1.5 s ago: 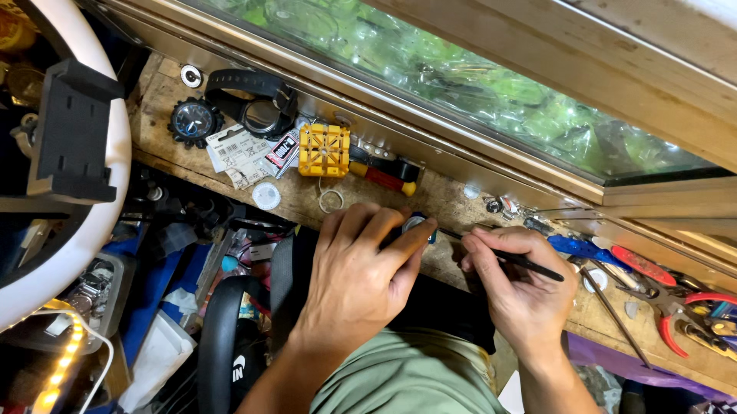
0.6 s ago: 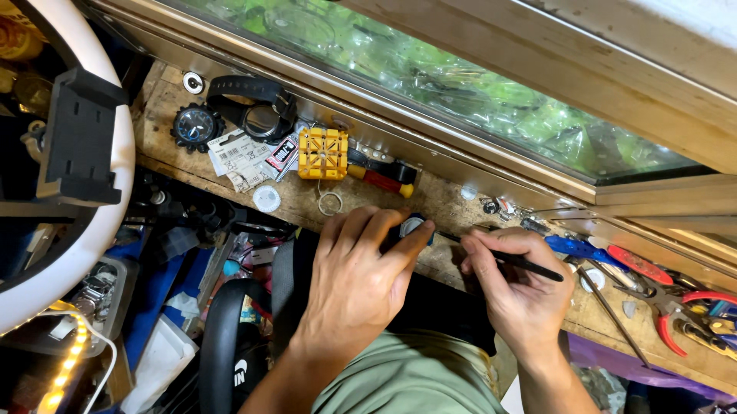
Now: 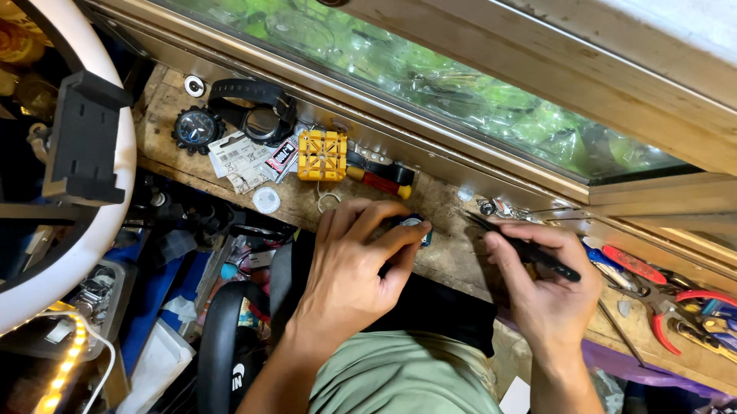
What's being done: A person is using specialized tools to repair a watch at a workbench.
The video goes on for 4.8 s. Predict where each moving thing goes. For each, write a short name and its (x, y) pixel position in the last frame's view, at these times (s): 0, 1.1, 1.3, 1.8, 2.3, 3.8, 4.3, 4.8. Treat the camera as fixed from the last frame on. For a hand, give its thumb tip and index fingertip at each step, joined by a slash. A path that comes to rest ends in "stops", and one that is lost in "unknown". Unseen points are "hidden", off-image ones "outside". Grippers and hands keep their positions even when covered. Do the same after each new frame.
black tweezers: (524, 247) (512, 234) (512, 234) hidden hidden hidden hidden hidden
small black screwdriver: hidden (513, 255) (513, 255) hidden hidden (471, 211) (468, 215) (465, 214)
left hand: (415, 241)/(427, 233) (414, 242)/(423, 232) (414, 241)/(422, 232) (416, 245)/(424, 234) (416, 256)/(432, 243) (421, 242)/(427, 232) stops
right hand: (493, 239)/(511, 234) (536, 242)/(524, 237) (531, 248)/(515, 239) (501, 245)/(503, 228) (512, 241)/(520, 217) (458, 219)/(455, 188) (454, 223)/(451, 197) (453, 220)/(450, 197)

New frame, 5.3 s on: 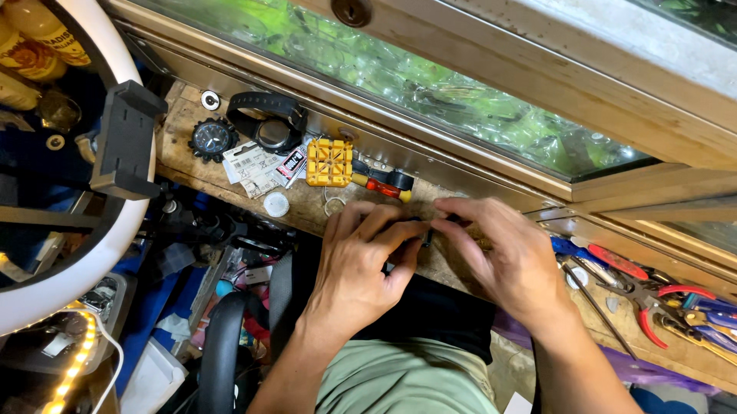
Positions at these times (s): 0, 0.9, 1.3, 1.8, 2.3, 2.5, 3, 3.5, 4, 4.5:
small black screwdriver: (453, 219) (441, 226) (441, 227) hidden hidden hidden hidden (477, 247) (481, 246) hidden
left hand: (419, 241)/(426, 229) (418, 243)/(426, 230) (419, 242)/(426, 230) (417, 242)/(424, 231) (417, 242)/(427, 229) (419, 242)/(430, 231) (418, 241)/(429, 229) (418, 241)/(429, 226) (421, 240)/(423, 222) (441, 250)/(435, 226)
right hand: (438, 231)/(441, 206) (437, 238)/(457, 228) (447, 230)/(455, 227) (444, 237)/(456, 239) (446, 236)/(453, 236) (432, 236)/(450, 239) (425, 233)/(451, 233) (471, 265)/(470, 251) (492, 222)/(500, 210) (506, 232)/(507, 214)

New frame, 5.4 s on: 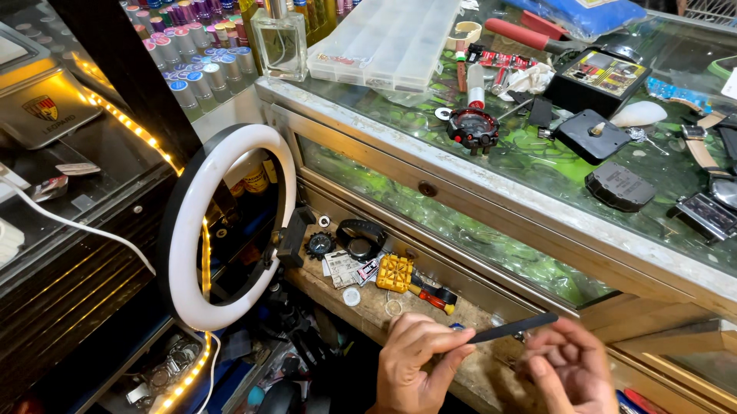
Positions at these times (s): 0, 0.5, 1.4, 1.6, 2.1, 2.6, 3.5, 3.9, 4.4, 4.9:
blue watch case: (457, 330) (461, 338) (463, 334) (464, 335) (465, 335) (459, 334) (461, 339) (468, 343) hidden hidden
black tweezers: (512, 328) (553, 354) (543, 354) (538, 352) (532, 351) (529, 346) (554, 360) (556, 362) stops
left hand: (469, 348)/(472, 335) (467, 342)/(469, 331) (471, 352)/(468, 325) (472, 354)/(470, 326) (473, 354)/(472, 326) (411, 329)/(429, 331) (476, 341)/(481, 325) (485, 341)/(490, 328) (492, 344)/(498, 332) (496, 344)/(499, 333)
right hand: (537, 362)/(558, 321) (524, 343)/(522, 336) (520, 344)/(525, 344) (515, 342)/(519, 341) (512, 345)/(514, 342) (508, 338)/(513, 337) (528, 342)/(532, 343) stops

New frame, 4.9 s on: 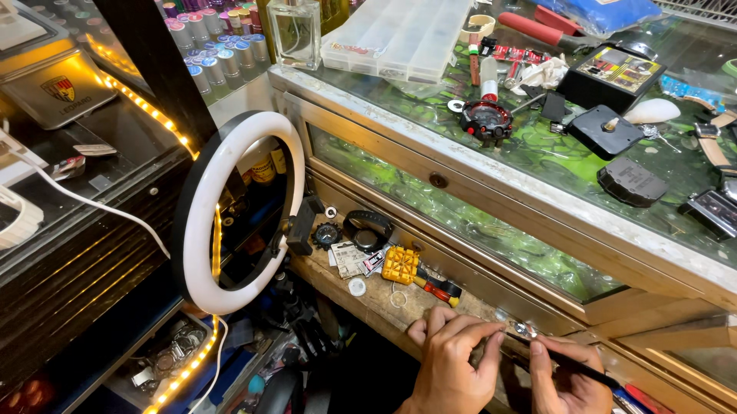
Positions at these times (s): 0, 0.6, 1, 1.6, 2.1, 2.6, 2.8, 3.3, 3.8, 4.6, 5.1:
blue watch case: hidden hidden hidden (473, 339) (469, 326) stops
black tweezers: (564, 360) (560, 364) (555, 362) (555, 362) (524, 373) (512, 364) (512, 362) (514, 363) (534, 341) stops
left hand: (502, 338)/(506, 328) (497, 339)/(501, 329) (493, 337)/(497, 331) (494, 338)/(491, 325) (459, 334)/(462, 317) (469, 343)/(472, 319) (470, 340)/(473, 320) (471, 341)/(476, 326) (468, 340)/(475, 328) (470, 346)/(474, 333) (469, 343)/(474, 335)
right hand: (537, 342)/(542, 342) (534, 345)/(535, 347) (530, 344)/(534, 346) (532, 346)/(537, 345) (507, 366)/(515, 369) (497, 358)/(503, 359) (496, 357)/(503, 358) (496, 357)/(503, 358) (540, 354)/(546, 350) (543, 360)/(540, 347) (524, 370)/(523, 356)

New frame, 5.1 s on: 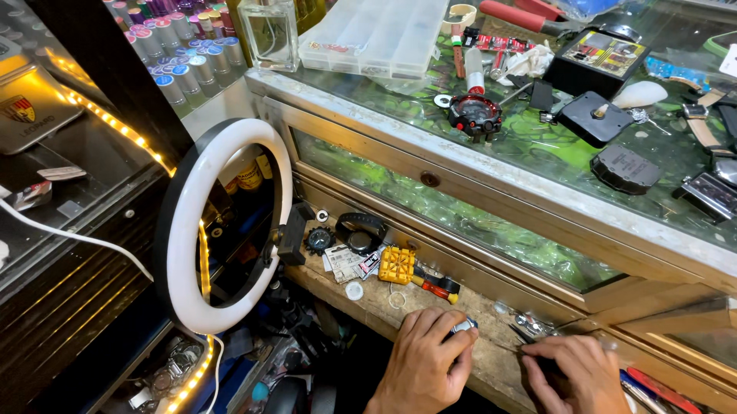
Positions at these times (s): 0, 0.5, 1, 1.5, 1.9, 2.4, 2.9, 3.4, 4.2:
blue watch case: (464, 328) (465, 325) (469, 323) (469, 323) (468, 321) (467, 321) (468, 321) (466, 326) (459, 348)
small black screwdriver: (530, 355) (529, 331) (529, 326) (513, 326) (505, 323) (505, 324) hidden hidden hidden
right hand: (525, 363)/(524, 350) (528, 338)/(524, 326) (533, 328)/(520, 322) (513, 328)/(505, 321) (502, 327)/(497, 320) (496, 327)/(493, 320) (480, 331)/(498, 335) (491, 347)/(498, 347) (486, 351)/(483, 332)

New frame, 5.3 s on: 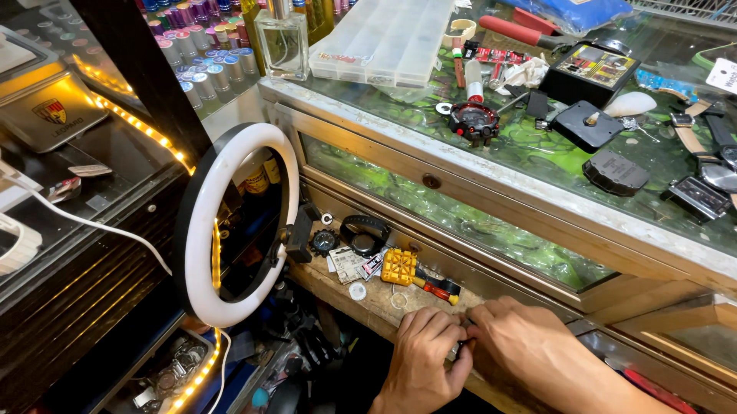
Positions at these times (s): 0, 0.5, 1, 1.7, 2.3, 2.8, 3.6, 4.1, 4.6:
blue watch case: (458, 346) (465, 333) (460, 331) (463, 332) (464, 333) hidden hidden hidden hidden
black tweezers: hidden hidden (543, 355) (545, 358) (542, 348) (545, 349) (558, 350) (565, 361) (573, 364)
left hand: (466, 348)/(462, 343) (462, 345)/(471, 337) (474, 355)/(475, 332) (466, 353)/(482, 338) (479, 355)/(485, 339) (509, 356)/(517, 341) (518, 357)/(522, 345) (509, 329)/(510, 317) (541, 370)/(543, 361)
right hand: (480, 338)/(485, 340) (503, 342)/(498, 326) (580, 350)/(564, 315) (545, 367)/(553, 358) (553, 361)/(549, 346) (553, 351)/(548, 341) (562, 355)/(563, 342) (564, 366)/(570, 348) (564, 367)/(560, 348)

